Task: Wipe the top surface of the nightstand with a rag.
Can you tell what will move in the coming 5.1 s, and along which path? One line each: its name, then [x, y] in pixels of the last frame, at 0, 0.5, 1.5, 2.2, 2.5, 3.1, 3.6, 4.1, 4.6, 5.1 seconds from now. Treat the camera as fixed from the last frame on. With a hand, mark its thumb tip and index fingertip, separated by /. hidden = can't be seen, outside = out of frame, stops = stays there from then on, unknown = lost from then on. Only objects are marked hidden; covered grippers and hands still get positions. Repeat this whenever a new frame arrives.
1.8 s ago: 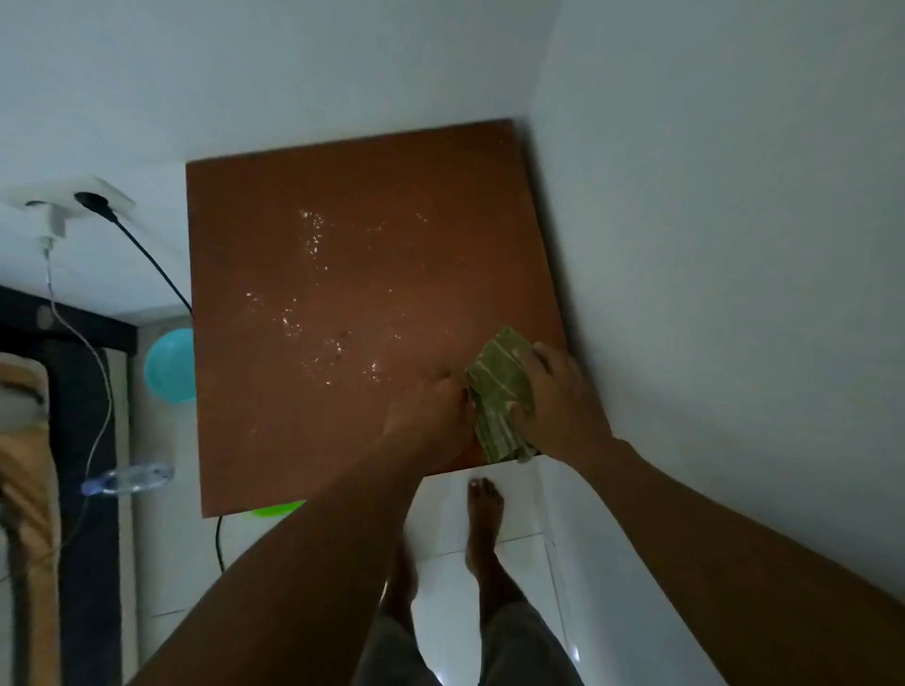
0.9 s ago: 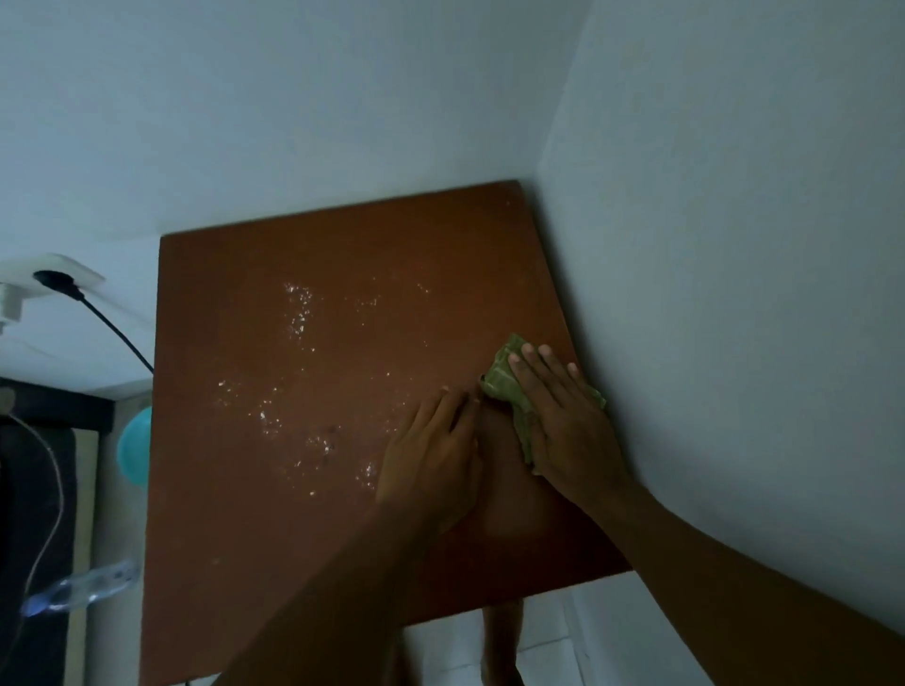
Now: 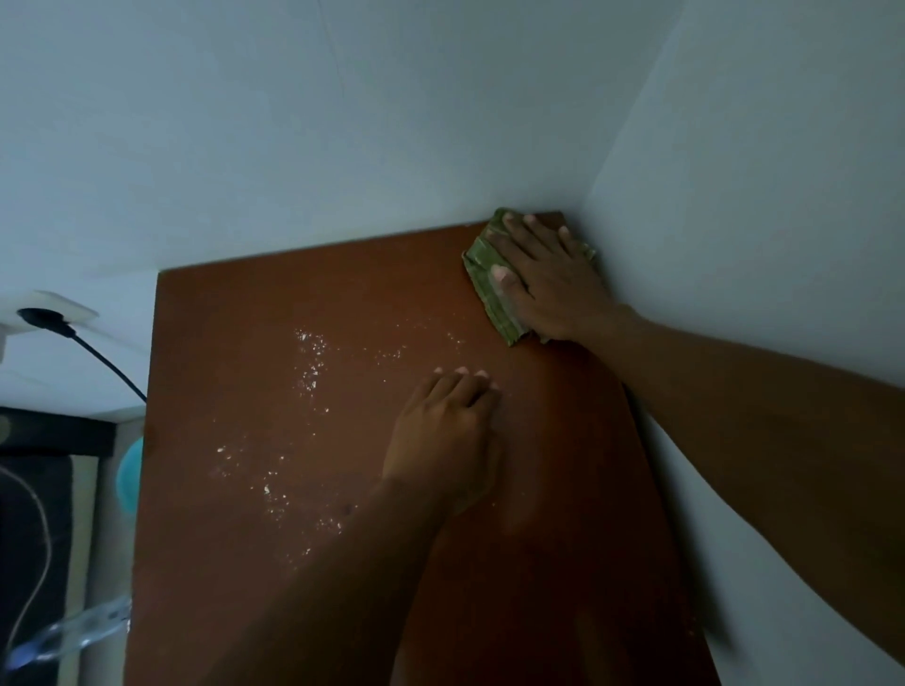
green striped rag: [512, 272] [489, 305] [537, 598] outside outside [557, 466] [561, 378] [614, 556] outside [545, 652]
left hand: [490, 430]/[487, 397] [476, 447]/[479, 402] [463, 666]/[468, 583] outside outside [486, 621]/[483, 523] [506, 546]/[512, 474] [534, 640]/[518, 546] outside outside/[439, 658]
right hand: [502, 269]/[494, 232] [477, 317]/[464, 269] [517, 613]/[507, 543] outside outside [560, 479]/[548, 430] [540, 382]/[554, 330] [604, 567]/[624, 502] outside outside/[561, 637]

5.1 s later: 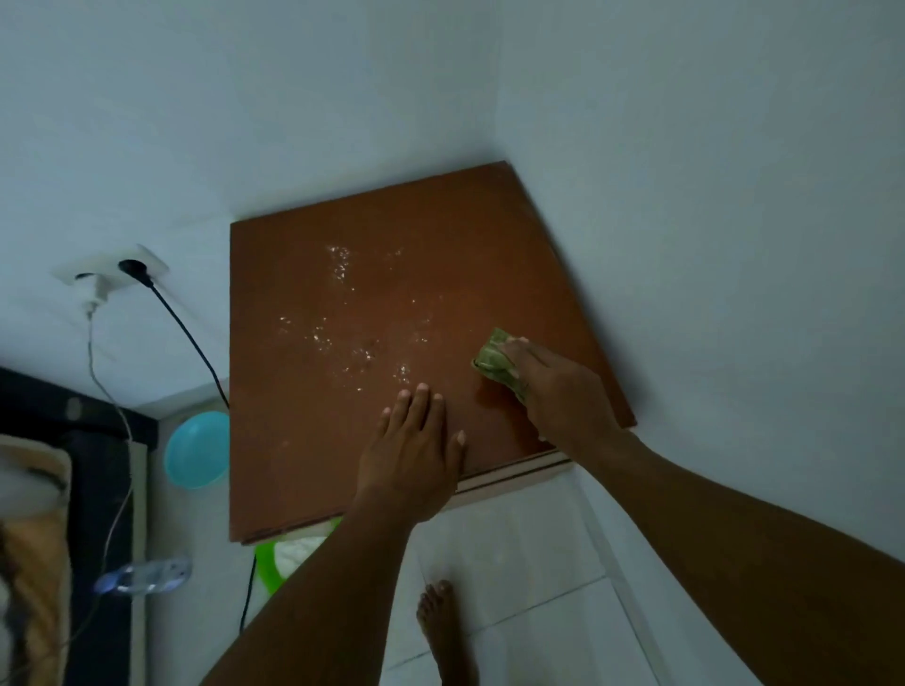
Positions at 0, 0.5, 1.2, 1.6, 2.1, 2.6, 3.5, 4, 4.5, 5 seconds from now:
green striped rag: [501, 362] [412, 203] [415, 234] [432, 304] [453, 392] [461, 421] [455, 217] [455, 333] [456, 425] [388, 225]
left hand: [461, 427]/[437, 387] [388, 294]/[378, 270] [377, 296]/[376, 270] [377, 331]/[372, 297] [385, 392]/[374, 361] [406, 462]/[389, 419] [404, 276]/[401, 245] [388, 352]/[376, 318] [375, 439]/[360, 400] [347, 305]/[337, 281]
right hand: [521, 384]/[509, 350] [423, 206]/[415, 181] [395, 234]/[392, 212] [409, 304]/[406, 273] [429, 398]/[419, 367] [471, 419]/[466, 396] [437, 222]/[443, 198] [437, 342]/[437, 306] [451, 442]/[433, 413] [400, 226]/[391, 209]

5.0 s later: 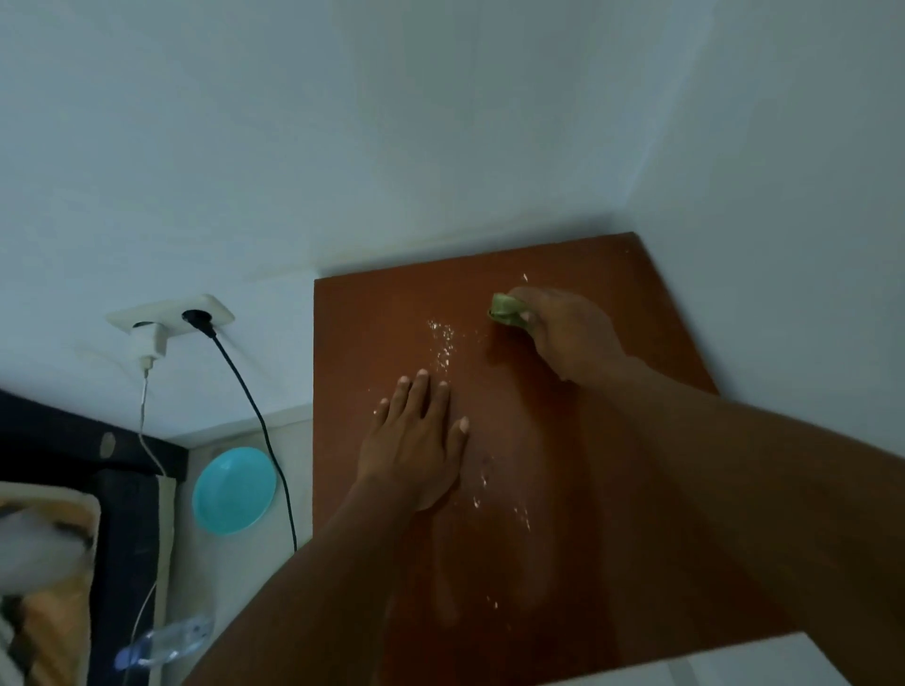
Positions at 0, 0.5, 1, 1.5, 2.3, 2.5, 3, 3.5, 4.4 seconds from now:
green striped rag: [509, 310] [506, 268] [486, 346] [521, 573] [559, 568] [557, 397] [552, 280] [571, 344] outside
left hand: [462, 415]/[443, 373] [445, 361]/[438, 335] [441, 412]/[427, 372] [462, 610]/[431, 542] [487, 596]/[470, 533] [511, 488]/[495, 442] [525, 365]/[516, 334] [533, 402]/[511, 356] outside/[476, 609]
right hand: [525, 314]/[513, 291] [494, 263]/[489, 247] [478, 370]/[465, 335] [512, 610]/[486, 557] [586, 567]/[571, 529] [577, 395]/[565, 366] [547, 266]/[545, 248] [564, 358]/[556, 323] outside/[583, 650]

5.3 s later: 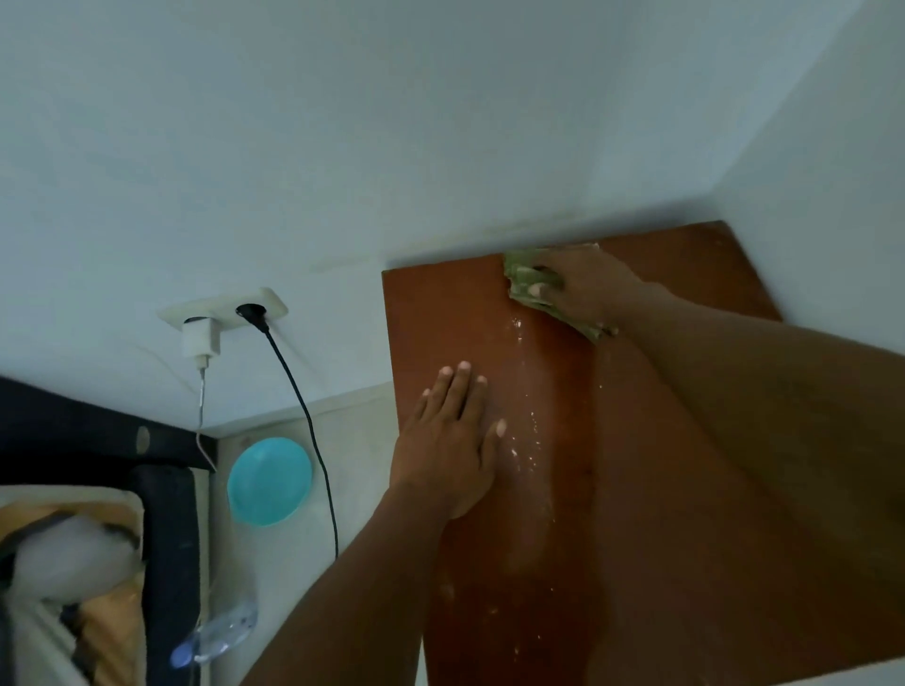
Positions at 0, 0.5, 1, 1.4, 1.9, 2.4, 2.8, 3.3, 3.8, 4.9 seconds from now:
green striped rag: [540, 289] [560, 319] [579, 502] outside [674, 632] [676, 390] [704, 466] [701, 672] [557, 566] [480, 292]
left hand: [498, 416]/[481, 367] [504, 418]/[479, 372] [525, 537]/[487, 473] outside/[509, 608] [589, 676]/[539, 600] [631, 502]/[605, 447] [628, 523]/[604, 462] outside/[572, 602] [533, 646]/[490, 555] [454, 398]/[435, 346]
right hand: [537, 284]/[534, 258] [556, 328]/[551, 289] [571, 523]/[561, 465] outside/[595, 669] [697, 639]/[694, 602] [671, 390]/[669, 350] [686, 491]/[680, 431] outside/[696, 666] [567, 575]/[559, 534] [460, 319]/[456, 281]

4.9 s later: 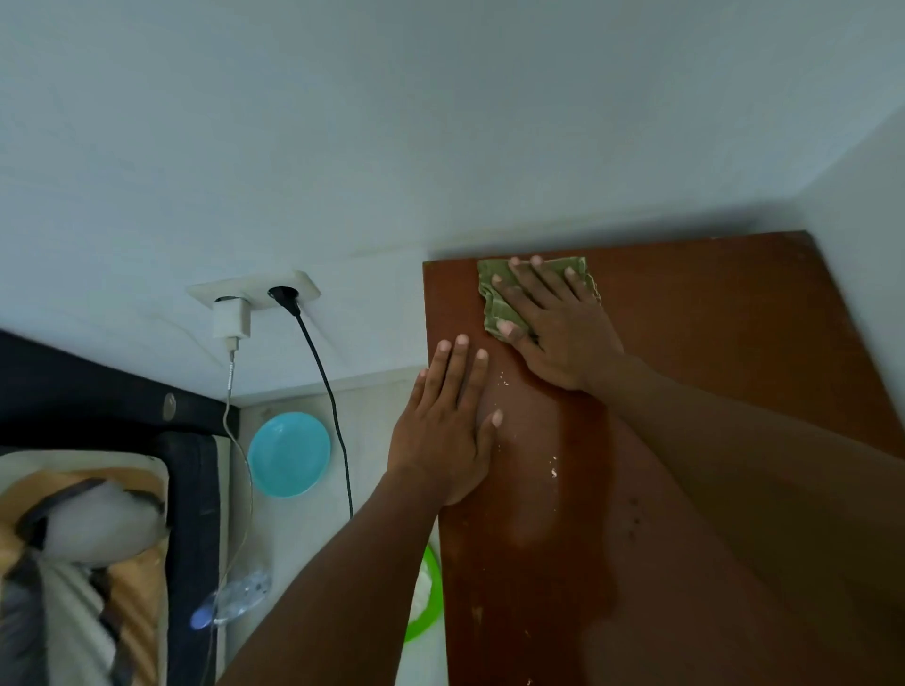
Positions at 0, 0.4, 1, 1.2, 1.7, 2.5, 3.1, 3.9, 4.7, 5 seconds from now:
green striped rag: [529, 294] [532, 378] outside outside [559, 652] [462, 294] [470, 386] outside [482, 488] [457, 368]
left hand: [494, 408]/[477, 349] [485, 467]/[458, 404] outside outside outside/[468, 614] [435, 460]/[430, 401] [449, 548]/[432, 474] outside [438, 643]/[435, 549] [448, 535]/[431, 461]
right hand: [506, 323]/[503, 279] [513, 407]/[504, 357] outside/[548, 681] outside [565, 662]/[545, 571] [431, 302]/[425, 264] [443, 415]/[434, 368] outside [482, 453]/[473, 417] [467, 334]/[463, 305]

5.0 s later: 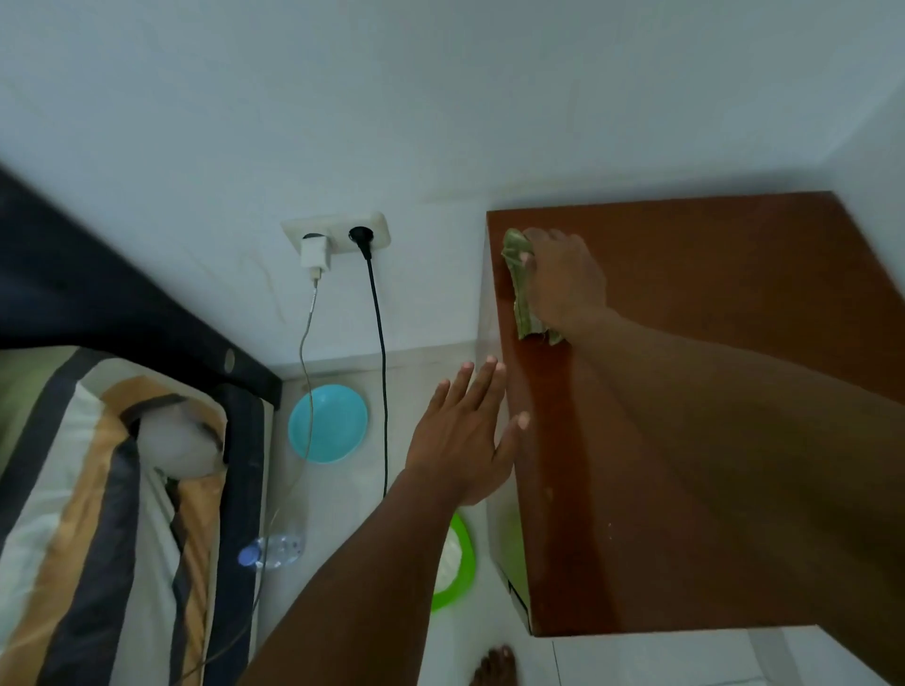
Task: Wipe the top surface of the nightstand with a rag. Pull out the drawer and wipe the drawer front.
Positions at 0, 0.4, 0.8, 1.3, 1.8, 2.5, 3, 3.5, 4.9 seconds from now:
green striped rag: [523, 286] [535, 260] [547, 323] [615, 564] outside [692, 592] [696, 589] [686, 584] [686, 641]
left hand: [521, 413]/[500, 360] [521, 393]/[497, 340] [513, 448]/[501, 395] outside/[525, 612] outside/[556, 654] outside/[574, 611] outside/[576, 618] outside/[565, 613] outside/[558, 638]
right hand: [536, 251]/[531, 229] [500, 262]/[496, 228] [511, 338]/[502, 296] [576, 600]/[547, 536] outside [660, 616]/[641, 542] [660, 617]/[636, 551] [650, 603]/[631, 549] [659, 649]/[657, 609]

